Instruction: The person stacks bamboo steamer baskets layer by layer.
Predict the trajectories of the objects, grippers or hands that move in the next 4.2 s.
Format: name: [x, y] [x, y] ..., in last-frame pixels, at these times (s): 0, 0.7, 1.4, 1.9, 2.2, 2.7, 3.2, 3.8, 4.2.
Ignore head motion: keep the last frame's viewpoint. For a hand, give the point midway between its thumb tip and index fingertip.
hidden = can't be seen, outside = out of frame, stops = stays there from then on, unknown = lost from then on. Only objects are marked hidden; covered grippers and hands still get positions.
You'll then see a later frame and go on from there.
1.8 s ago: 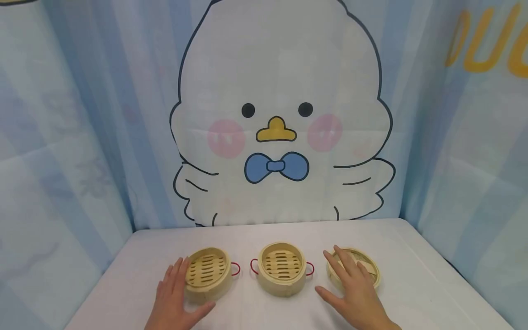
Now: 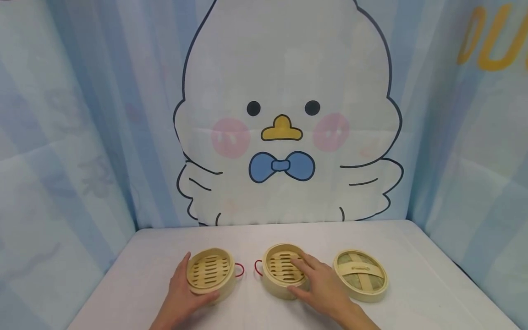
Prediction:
bamboo steamer basket with red handles: [285, 269] [285, 269] [284, 269] [282, 261] [276, 253] [267, 252] [262, 252] [253, 246] [243, 243]
right hand: [290, 271] [293, 282] [292, 281] [291, 272] [284, 266] [274, 264] [269, 264] [260, 258] [249, 254]

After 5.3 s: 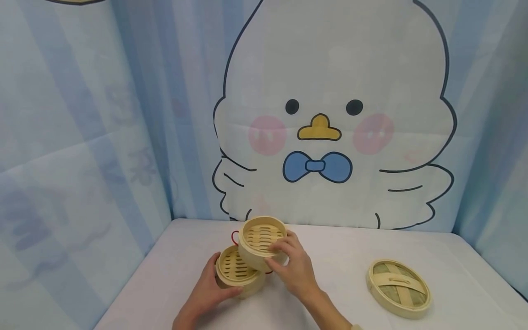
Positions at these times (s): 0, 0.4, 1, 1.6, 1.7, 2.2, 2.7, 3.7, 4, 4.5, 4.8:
bamboo steamer basket with red handles: [263, 241] [253, 246] [245, 252] [240, 253] stops
left hand: [233, 267] [233, 267] [233, 267] [233, 268] [233, 267] [234, 266] [234, 265] [225, 263] [219, 258] [228, 253] [230, 253]
right hand: [268, 254] [259, 258] [249, 263] [244, 265] [242, 266] [240, 268] [242, 267] [301, 253] [331, 245] [352, 253] [364, 256]

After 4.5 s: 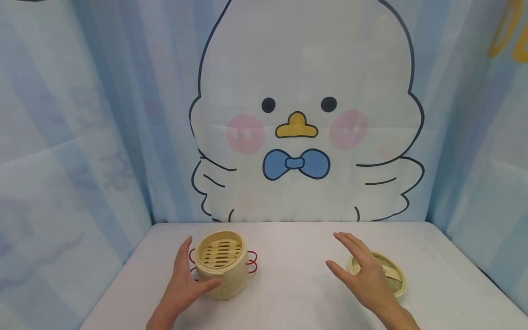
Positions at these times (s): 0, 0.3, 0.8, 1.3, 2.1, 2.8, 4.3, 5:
woven bamboo steamer lid: [377, 275] [377, 275] [377, 275] [377, 275] [377, 275] [376, 275] [366, 268] [324, 243]
right hand: [330, 246] [342, 248] [357, 254] [364, 261] [372, 267] [370, 270] [361, 261] [324, 237]

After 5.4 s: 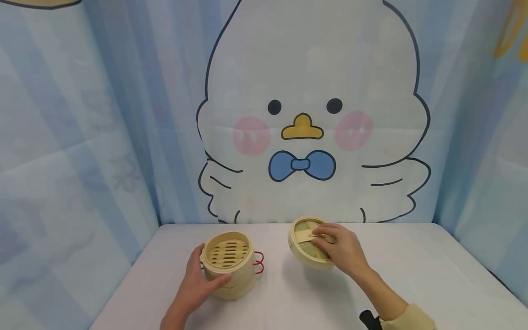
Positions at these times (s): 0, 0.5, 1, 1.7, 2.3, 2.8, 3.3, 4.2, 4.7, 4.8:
woven bamboo steamer lid: [314, 241] [288, 236] [268, 232] [246, 234] [231, 242] [225, 245] stops
right hand: [314, 236] [289, 231] [268, 227] [245, 229] [231, 238] [226, 241] [222, 241] [222, 240] [226, 236] [229, 235]

